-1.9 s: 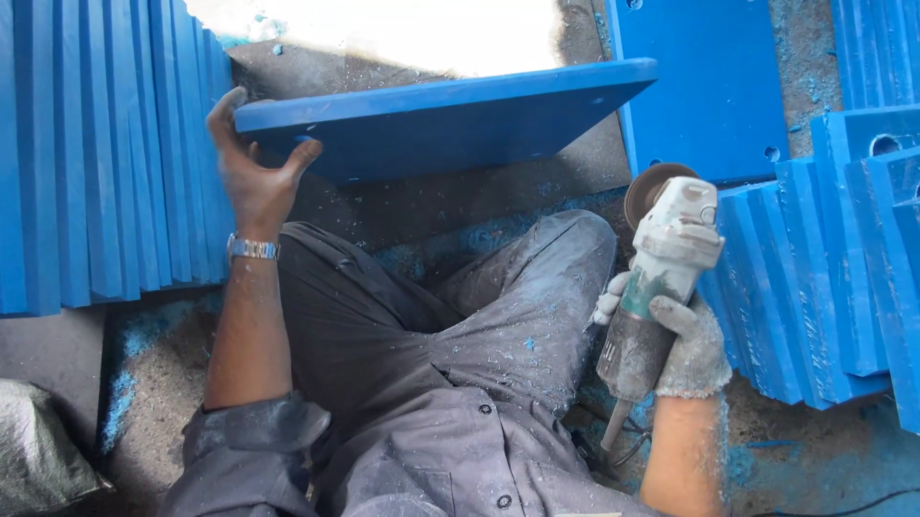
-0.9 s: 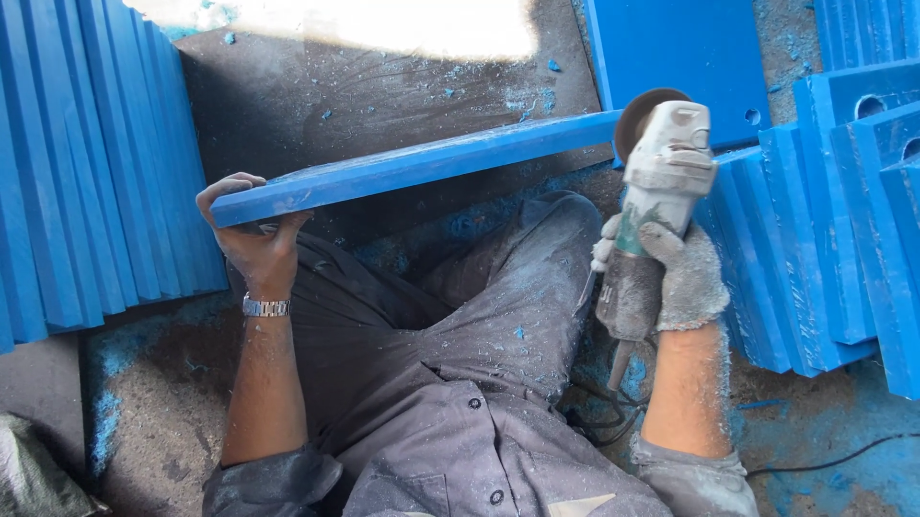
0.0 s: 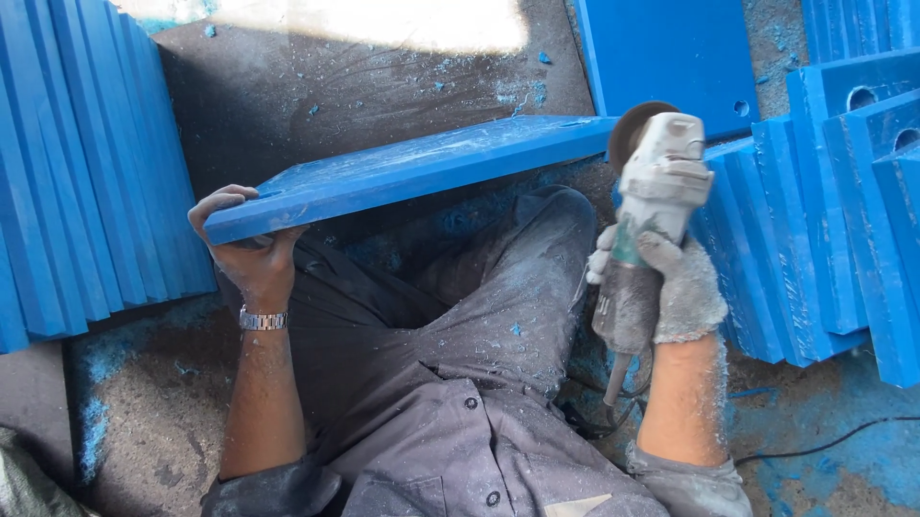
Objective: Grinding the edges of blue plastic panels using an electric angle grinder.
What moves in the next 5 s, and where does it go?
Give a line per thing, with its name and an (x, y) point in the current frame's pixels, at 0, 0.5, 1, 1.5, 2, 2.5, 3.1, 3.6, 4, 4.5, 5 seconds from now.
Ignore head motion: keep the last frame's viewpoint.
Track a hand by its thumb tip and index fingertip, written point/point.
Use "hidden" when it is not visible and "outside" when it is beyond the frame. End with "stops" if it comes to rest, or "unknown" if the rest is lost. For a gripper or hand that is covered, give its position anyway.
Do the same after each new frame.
blue plastic panel with corner holes: (424, 168) (403, 170) (426, 162) (406, 170) (419, 168) (423, 163) (413, 168) (426, 167) (425, 170) (427, 165) (426, 176)
electric angle grinder: (647, 223) (451, 254) (419, 256) (444, 251) (320, 286) (432, 262) (450, 259) (317, 287) (365, 304) (426, 297) (603, 262)
left hand: (312, 216)/(236, 205) (311, 217)/(230, 201) (315, 213)/(238, 196) (322, 211)/(245, 191) (319, 209)/(248, 189) (329, 208)/(251, 189) (331, 208)/(252, 190) (318, 206)/(254, 188) (324, 206)/(260, 192) (319, 214)/(250, 198) (321, 221)/(246, 202)
right hand: (638, 240)/(622, 211) (450, 297)/(445, 257) (414, 292)/(408, 255) (436, 288)/(423, 252) (322, 327)/(321, 282) (427, 300)/(423, 260) (446, 299)/(437, 260) (315, 328)/(317, 285) (359, 338)/(355, 296) (424, 316)/(415, 296) (606, 270)/(573, 242)

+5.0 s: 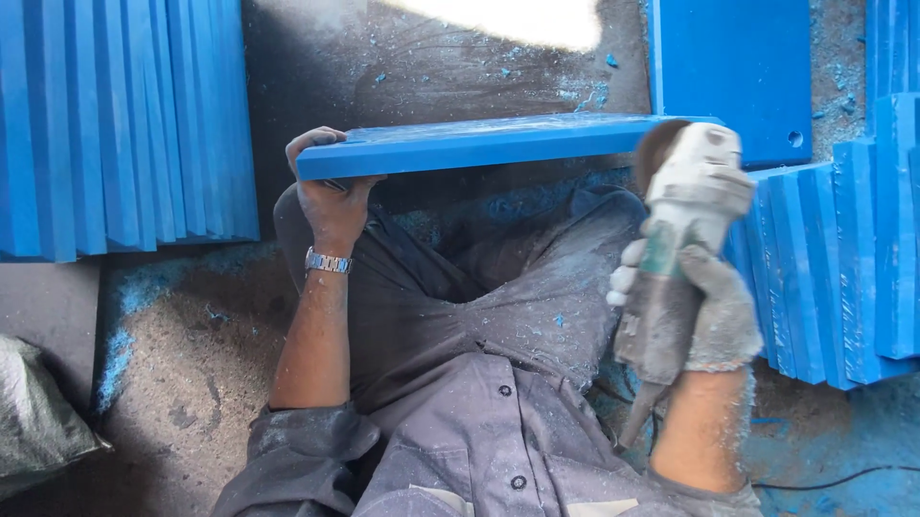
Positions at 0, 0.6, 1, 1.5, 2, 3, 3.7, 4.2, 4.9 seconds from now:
blue plastic panel with corner holes: (503, 144) (504, 148) (510, 131) (542, 18) (613, 7) outside (660, 13) (586, 83) (575, 95)
electric angle grinder: (680, 247) (659, 248) (767, 260) (743, 271) (749, 285) (758, 282) (735, 283) (550, 267) (558, 239)
left hand: (392, 172)/(328, 140) (389, 175)/(328, 142) (384, 155)/(340, 122) outside outside outside (536, 13)/outside (463, 131)/(417, 90) (455, 146)/(413, 104)
right hand: (688, 253)/(647, 226) (663, 260)/(624, 243) (781, 262)/(744, 237) (746, 280)/(714, 250) (760, 291)/(727, 259) (767, 297)/(734, 256) (724, 325)/(701, 255) (553, 318)/(529, 257) (553, 269)/(533, 229)

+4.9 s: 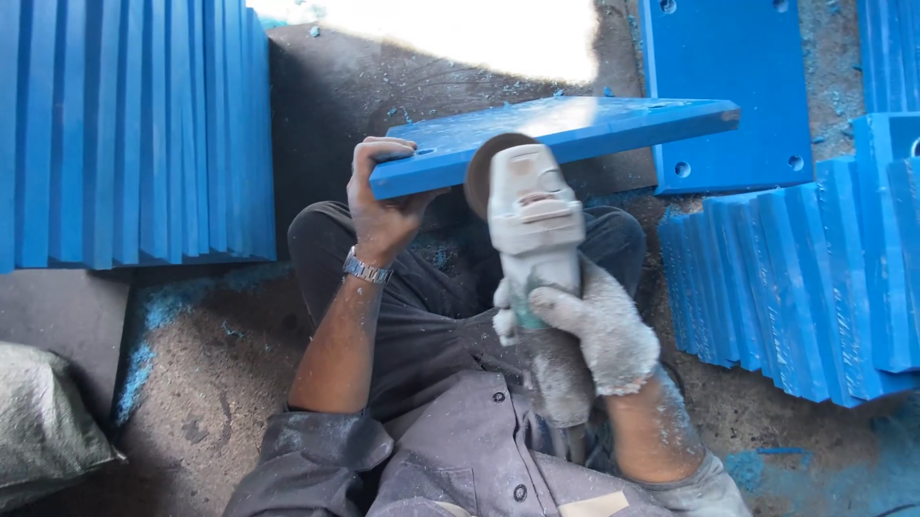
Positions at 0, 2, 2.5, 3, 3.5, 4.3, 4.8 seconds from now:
blue plastic panel with corner holes: (553, 138) (535, 110) (599, 127) (566, 191) (514, 222) (396, 163) outside
electric angle grinder: (538, 270) (720, 452) (743, 427) (723, 435) (723, 435) hidden hidden
left hand: (446, 185)/(406, 150) (504, 101)/(488, 99) (562, 136)/(561, 105) (619, 221)/(633, 187) (378, 236)/(370, 226) (298, 315)/(278, 225) outside
right hand: (532, 299)/(517, 261) (696, 443)/(735, 466) (709, 425)/(748, 441) (729, 207)/(668, 176) (668, 211)/(651, 202) (602, 295)/(585, 257) (95, 78)/outside

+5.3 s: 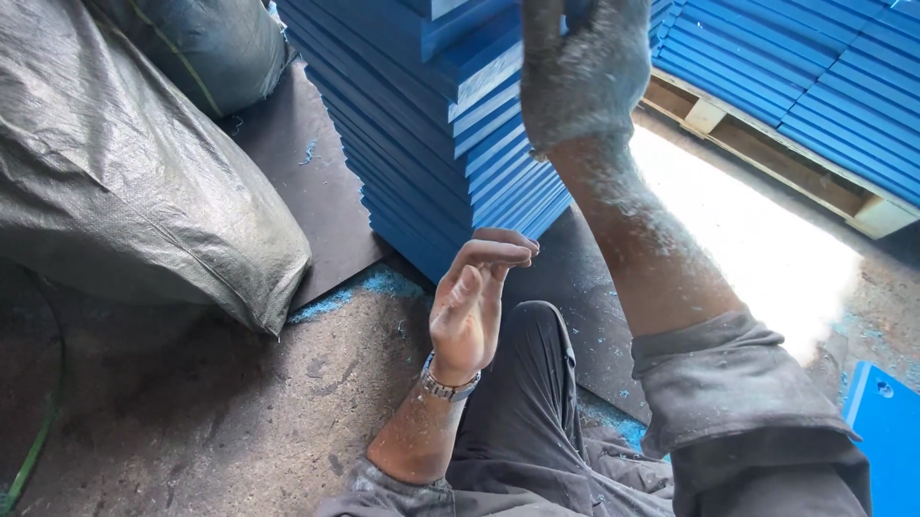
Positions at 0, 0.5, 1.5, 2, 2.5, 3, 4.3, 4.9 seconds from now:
blue plastic panel with corner holes: (888, 445) (888, 445) (888, 445) outside outside outside (863, 401) (817, 371)
left hand: (466, 269)/(520, 256) outside/(810, 465) outside (689, 423)/(713, 393) (635, 394)/(683, 386) (636, 398)/(681, 388) (664, 339)/(647, 343) (672, 364)/(642, 350)
right hand: (546, 10)/outside (667, 111)/(672, 111) (748, 400)/(774, 408) (825, 504)/(839, 510) outside (808, 503)/(853, 515) (693, 505)/(714, 493) (758, 504)/(777, 484)

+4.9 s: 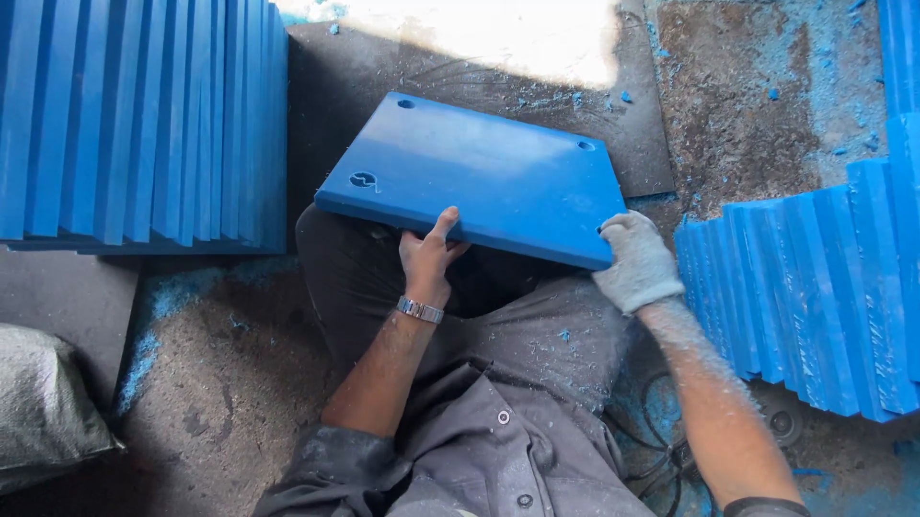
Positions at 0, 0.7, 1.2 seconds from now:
blue plastic panel with corner holes: (482, 180) (533, 117) (562, 114)
left hand: (454, 212)/(434, 212) (417, 145)/(377, 110) (433, 138)/(412, 101)
right hand: (599, 266)/(604, 237) (661, 135)/(680, 98) (668, 149)/(688, 112)

